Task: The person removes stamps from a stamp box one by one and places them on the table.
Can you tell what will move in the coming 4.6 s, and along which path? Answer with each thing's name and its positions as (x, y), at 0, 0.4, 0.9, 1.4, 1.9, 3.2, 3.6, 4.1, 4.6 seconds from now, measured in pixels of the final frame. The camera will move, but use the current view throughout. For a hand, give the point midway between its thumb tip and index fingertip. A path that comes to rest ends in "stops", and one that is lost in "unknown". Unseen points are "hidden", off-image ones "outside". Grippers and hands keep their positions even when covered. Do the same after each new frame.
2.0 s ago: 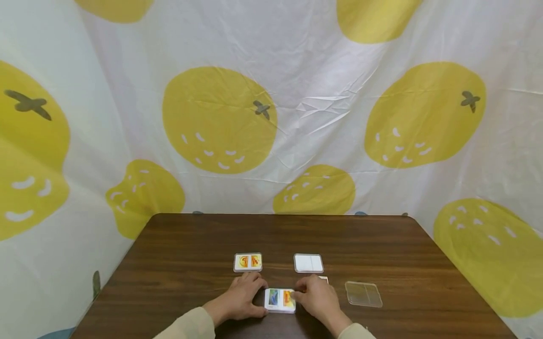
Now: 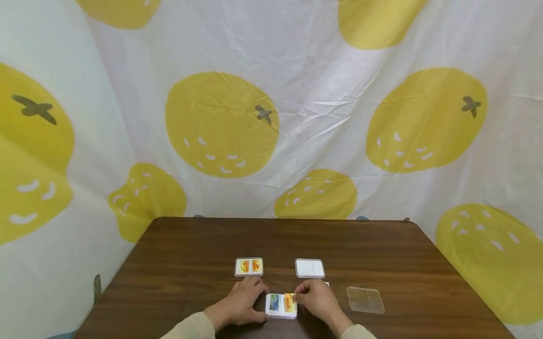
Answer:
orange and yellow stamp: (289, 302) (290, 302) (297, 298) (311, 297) (308, 305) (306, 307) stops
right hand: (296, 289) (297, 290) (303, 287) (315, 286) (312, 293) (311, 293) (310, 290) (305, 287) (298, 284)

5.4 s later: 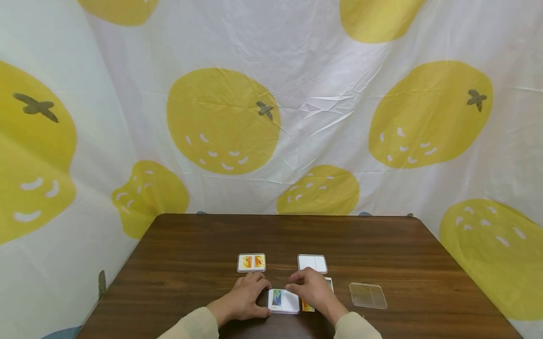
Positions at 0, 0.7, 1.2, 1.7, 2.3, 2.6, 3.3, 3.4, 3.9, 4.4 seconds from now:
right hand: (289, 277) (284, 283) (283, 285) (283, 285) (282, 286) (282, 285) (282, 283) (283, 283) (284, 282) (288, 281)

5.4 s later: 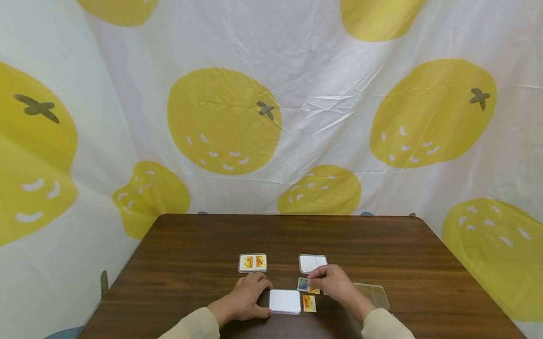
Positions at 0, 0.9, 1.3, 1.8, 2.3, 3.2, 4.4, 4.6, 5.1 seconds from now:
blue and green stamp: (303, 284) (327, 297) (326, 305) stops
right hand: (309, 276) (330, 287) (331, 292) (330, 292) (330, 289) (344, 276) (373, 284) (372, 286) (370, 288)

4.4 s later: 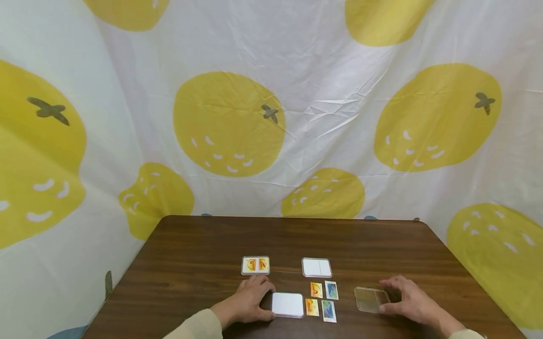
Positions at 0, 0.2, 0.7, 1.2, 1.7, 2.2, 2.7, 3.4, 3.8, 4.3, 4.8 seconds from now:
clear plastic box lid: (373, 300) (373, 300) (374, 300) (373, 301) (371, 297) (360, 289) (354, 286) (339, 284) (326, 282) (307, 282) (294, 284)
left hand: (279, 298) (279, 298) (279, 297) (279, 297) (279, 298) (279, 298) (278, 296) (276, 290) (277, 282) (281, 276) (284, 275)
right hand: (376, 288) (375, 290) (373, 292) (374, 293) (372, 292) (362, 285) (355, 281) (340, 276) (328, 275) (313, 276) (302, 278)

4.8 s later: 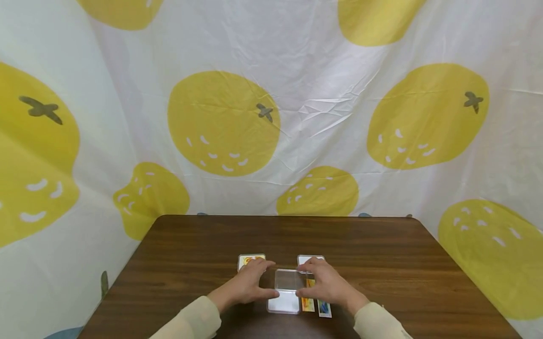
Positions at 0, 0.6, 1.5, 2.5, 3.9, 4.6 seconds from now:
clear plastic box lid: (290, 280) (285, 281) (283, 293) (283, 298) stops
left hand: (280, 272) (278, 276) (276, 286) (277, 292) stops
right hand: (298, 275) (292, 276) (292, 286) (292, 292) stops

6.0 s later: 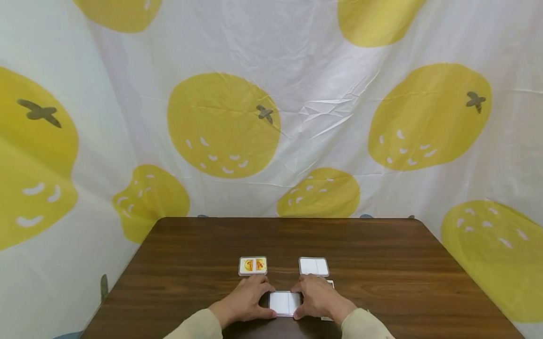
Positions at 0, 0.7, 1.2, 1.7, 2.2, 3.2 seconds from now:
left hand: (279, 296) (279, 294) (275, 289) (266, 278) (255, 268) (251, 258)
right hand: (294, 298) (295, 295) (292, 288) (288, 277) (282, 269) (268, 258)

